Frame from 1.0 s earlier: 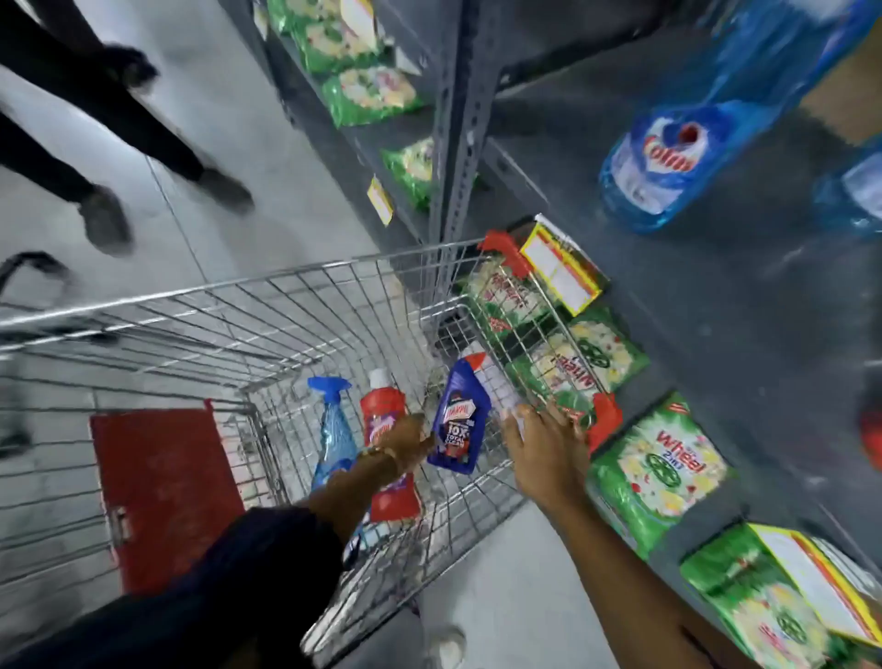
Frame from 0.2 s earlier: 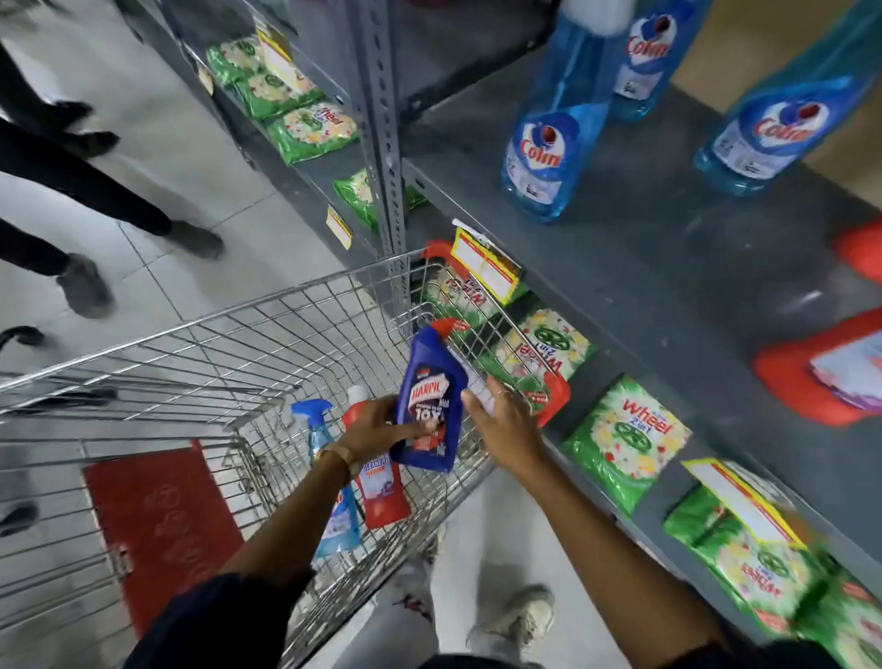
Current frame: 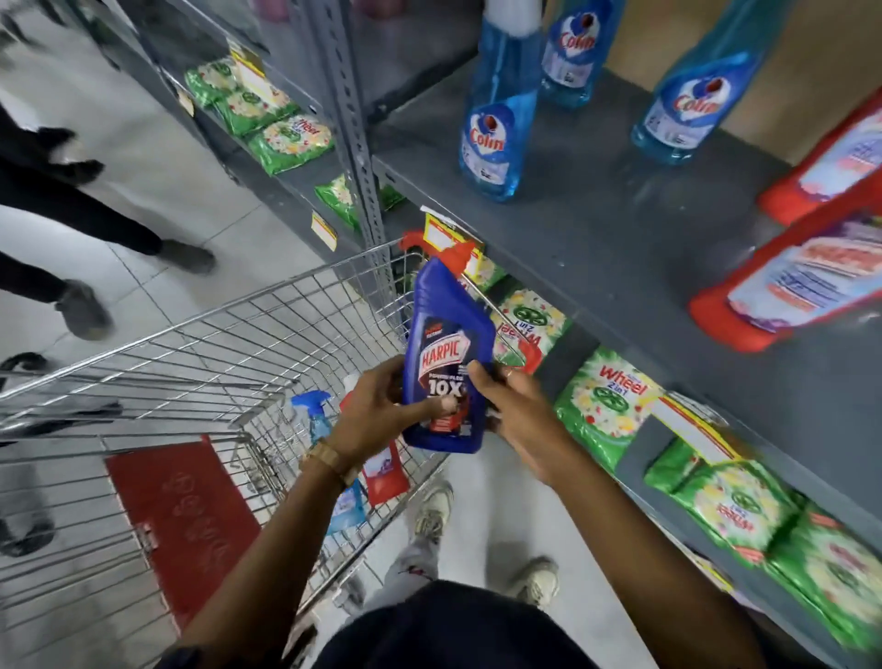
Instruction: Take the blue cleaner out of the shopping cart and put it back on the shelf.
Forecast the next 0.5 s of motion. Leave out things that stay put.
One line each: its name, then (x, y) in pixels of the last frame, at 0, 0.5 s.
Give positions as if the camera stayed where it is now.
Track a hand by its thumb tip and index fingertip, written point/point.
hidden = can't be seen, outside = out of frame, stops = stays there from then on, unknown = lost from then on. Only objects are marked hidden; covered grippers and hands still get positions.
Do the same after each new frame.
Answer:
dark blue Harpic cleaner bottle: (448, 356) (800, 487)
left hand: (451, 405)/(437, 369) (733, 514)/(746, 489)
right hand: (466, 366)/(455, 373) (870, 545)/(808, 495)

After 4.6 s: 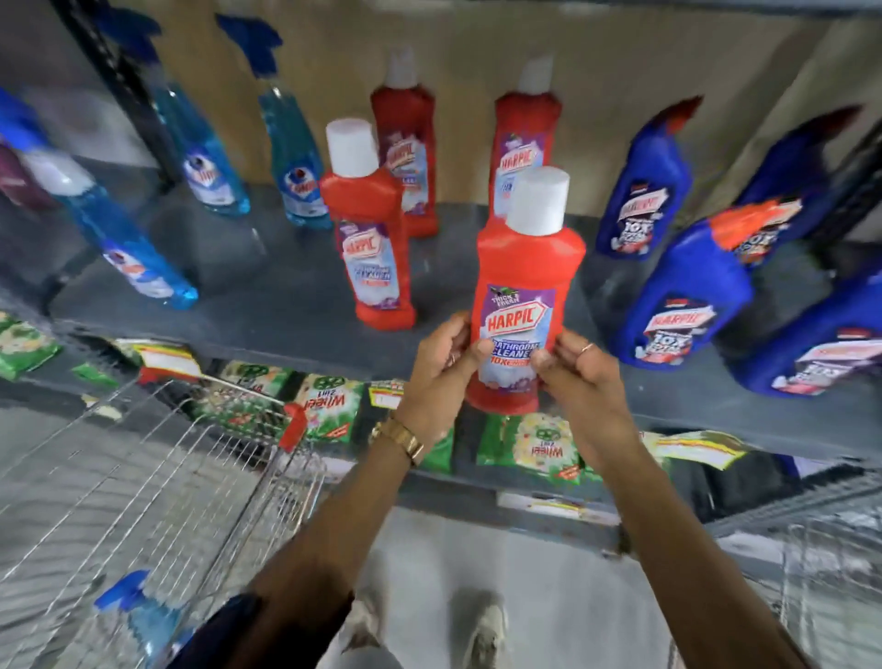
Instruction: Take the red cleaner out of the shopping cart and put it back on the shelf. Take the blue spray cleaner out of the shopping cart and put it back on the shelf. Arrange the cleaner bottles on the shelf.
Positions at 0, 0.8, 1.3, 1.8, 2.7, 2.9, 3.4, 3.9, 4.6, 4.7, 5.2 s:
red Harpic cleaner bottle: (521, 303) (546, 260) (590, 285) (590, 285) (590, 285) (590, 285) (590, 285) (590, 285) (590, 285) (590, 285) (563, 267)
blue Colin spray bottle: (149, 619) (149, 619) (149, 619) (147, 639) (117, 555) (90, 486) (191, 384) (232, 240) (234, 227) stops
left hand: (487, 344)/(496, 320) (501, 307)/(489, 274) (200, 504)/(209, 467) outside (133, 596)/(123, 588) (94, 551)/(95, 526) (168, 435)/(190, 406) (215, 297)/(222, 261) (222, 280)/(211, 257) (230, 308)/(213, 287) (466, 413)/(463, 365)
right hand: (530, 354)/(520, 328) (541, 318)/(562, 291) (239, 486)/(236, 465) (185, 580)/(212, 580) (127, 567)/(141, 535) (123, 502)/(117, 503) (227, 409)/(221, 401) (257, 283)/(248, 263) (265, 284)/(291, 256) (301, 314)/(311, 291) (474, 315)/(529, 302)

